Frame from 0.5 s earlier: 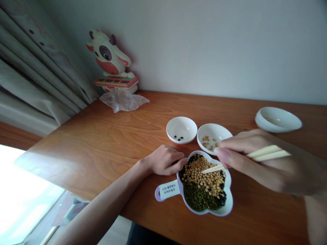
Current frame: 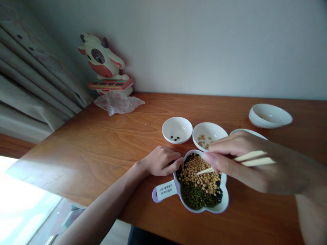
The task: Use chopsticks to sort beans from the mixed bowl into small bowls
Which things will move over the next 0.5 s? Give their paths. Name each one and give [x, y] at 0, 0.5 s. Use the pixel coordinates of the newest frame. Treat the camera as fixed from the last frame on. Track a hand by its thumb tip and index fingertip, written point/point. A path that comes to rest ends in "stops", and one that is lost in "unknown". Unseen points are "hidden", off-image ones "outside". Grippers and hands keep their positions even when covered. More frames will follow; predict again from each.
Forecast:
pair of pale wooden chopsticks: [236, 163] [242, 159]
right hand: [205, 165]/[230, 175] [218, 146]/[227, 168]

